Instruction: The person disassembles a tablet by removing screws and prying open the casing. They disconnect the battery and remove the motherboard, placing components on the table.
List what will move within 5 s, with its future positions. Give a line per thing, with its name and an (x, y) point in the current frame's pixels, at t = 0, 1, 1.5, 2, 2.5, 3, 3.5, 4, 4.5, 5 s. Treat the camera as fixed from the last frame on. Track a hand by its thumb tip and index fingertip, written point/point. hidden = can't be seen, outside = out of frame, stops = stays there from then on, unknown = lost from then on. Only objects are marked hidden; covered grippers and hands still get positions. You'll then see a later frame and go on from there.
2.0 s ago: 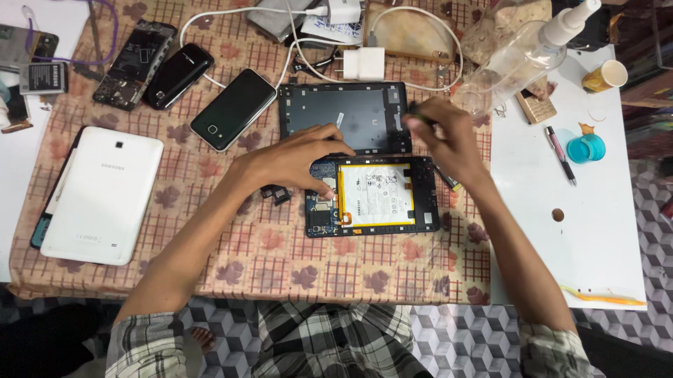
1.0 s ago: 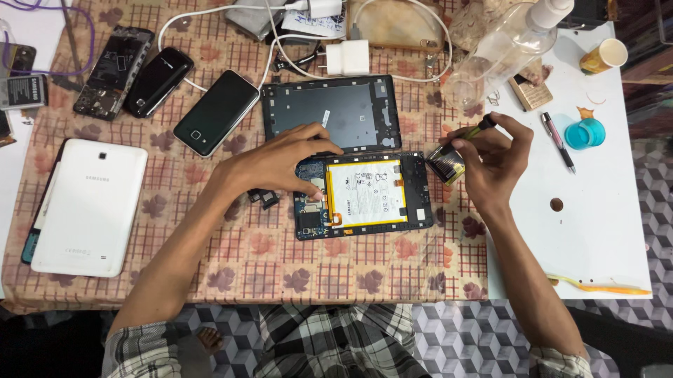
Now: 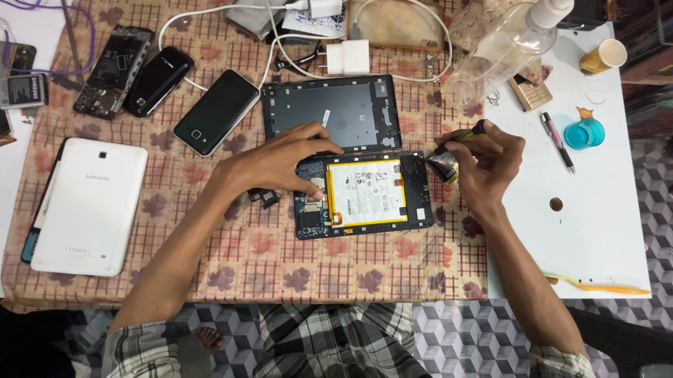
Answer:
black and green precision screwdriver: (462, 138) (440, 145) (441, 145) (446, 144) (448, 143) stops
right hand: (454, 144)/(485, 127) (437, 152)/(453, 130) (433, 156)/(457, 132) (437, 156)/(463, 131) (424, 160)/(464, 132) (438, 148)/(469, 122) (431, 153)/(471, 129) (438, 154)/(473, 126) (432, 152)/(471, 125) (434, 159)/(467, 128)

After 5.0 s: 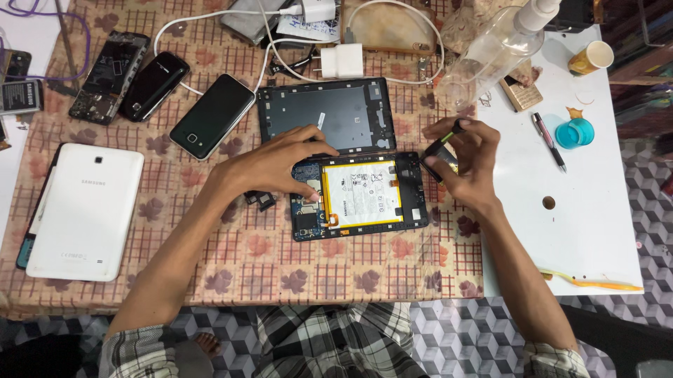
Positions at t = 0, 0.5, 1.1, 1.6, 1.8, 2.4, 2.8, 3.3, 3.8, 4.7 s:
black and green precision screwdriver: (444, 140) (458, 135) (449, 138) (422, 153) (422, 153) (458, 130) (456, 131) (440, 152) (451, 151) (455, 158)
left hand: (309, 206)/(333, 157) (311, 205)/(335, 156) (347, 185)/(354, 142) (379, 195)/(377, 181) (377, 190)/(376, 183) (304, 121)/(307, 113) (305, 124)/(307, 114) (308, 124)/(310, 112) (347, 203)/(358, 169) (345, 204)/(358, 170)
right hand: (430, 159)/(461, 128) (441, 148)/(485, 120) (428, 150)/(480, 122) (405, 166)/(451, 130) (405, 166)/(451, 132) (444, 145)/(482, 110) (440, 148)/(480, 111) (433, 166)/(465, 126) (442, 165)/(476, 131) (445, 169)/(484, 141)

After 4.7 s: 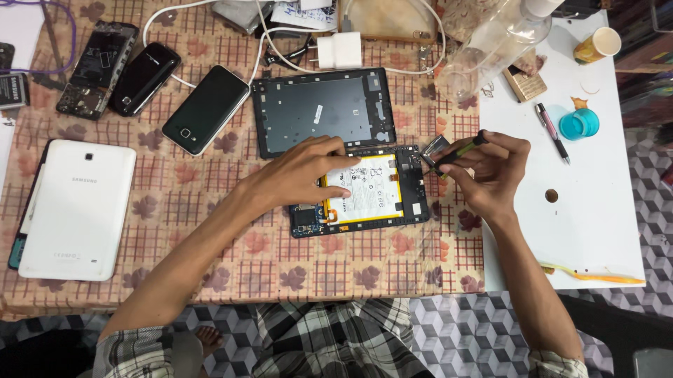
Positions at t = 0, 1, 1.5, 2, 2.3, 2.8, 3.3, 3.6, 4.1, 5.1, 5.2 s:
black and green precision screwdriver: (456, 153) (456, 154) (449, 160) (442, 160) (449, 157) (443, 162) (451, 157) (446, 160) (447, 158) stops
right hand: (446, 164)/(486, 136) (444, 165)/(484, 137) (430, 182)/(468, 148) (432, 173)/(455, 149) (430, 178)/(467, 144) (428, 178)/(455, 149) (431, 173)/(470, 143) (425, 185)/(466, 151) (435, 167)/(468, 140) (437, 168)/(473, 138) (438, 174)/(475, 145)

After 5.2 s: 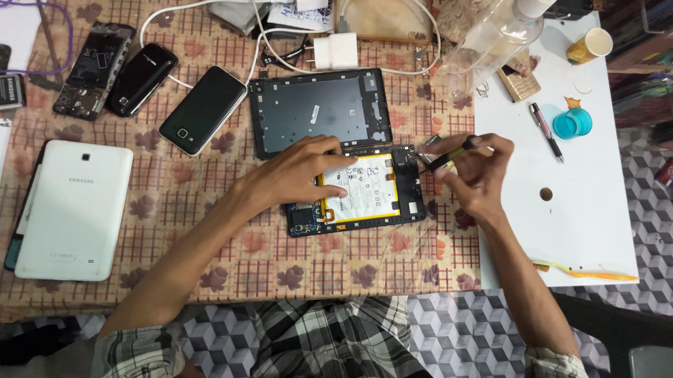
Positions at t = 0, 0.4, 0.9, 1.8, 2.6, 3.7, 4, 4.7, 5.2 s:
black and green precision screwdriver: (450, 155) (446, 153) (449, 153) (446, 155) (447, 153) (432, 167) (427, 173) (421, 170) (416, 154)
right hand: (436, 172)/(472, 143) (432, 179)/(471, 145) (428, 165)/(471, 136) (435, 172)/(470, 142) (436, 166)/(470, 136) (431, 176)/(427, 165) (427, 184)/(427, 175) (427, 181)/(425, 165) (416, 162)/(417, 156)

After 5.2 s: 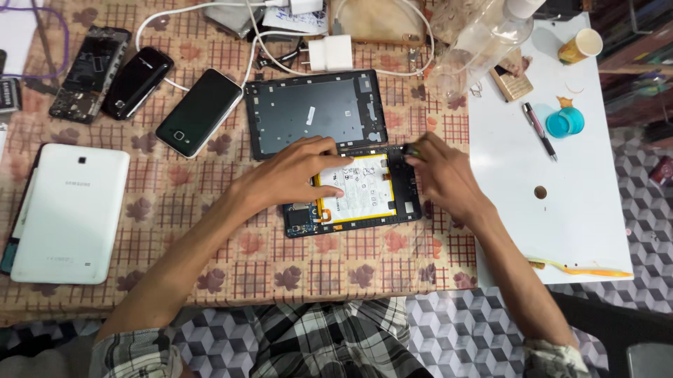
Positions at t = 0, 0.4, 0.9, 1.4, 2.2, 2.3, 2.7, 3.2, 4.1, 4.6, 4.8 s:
black and green precision screwdriver: (412, 152) (335, 119) (379, 105) (458, 145) (430, 183) (428, 184) (427, 185) (428, 185) (414, 206) (421, 197) (423, 195)
right hand: (412, 160)/(413, 154) (334, 127)/(334, 119) (367, 112)/(367, 111) (450, 151)/(472, 114) (425, 195)/(446, 173) (423, 199)/(442, 176) (423, 199)/(442, 175) (422, 202)/(444, 178) (406, 220)/(420, 201) (409, 219)/(425, 188) (420, 211)/(433, 184)

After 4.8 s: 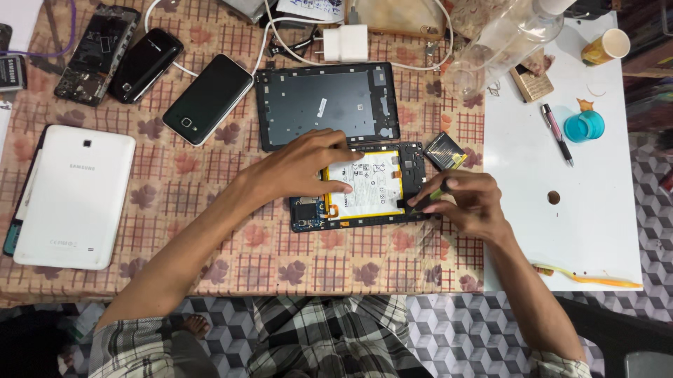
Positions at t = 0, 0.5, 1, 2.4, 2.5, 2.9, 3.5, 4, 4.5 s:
right hand: (431, 211)/(447, 184) (421, 218)/(432, 197) (422, 210)/(435, 189) (427, 224)/(444, 191) (427, 223)/(451, 186) (425, 216)/(449, 182) (419, 216)/(443, 186) (422, 216)/(439, 187) (421, 221)/(448, 188)

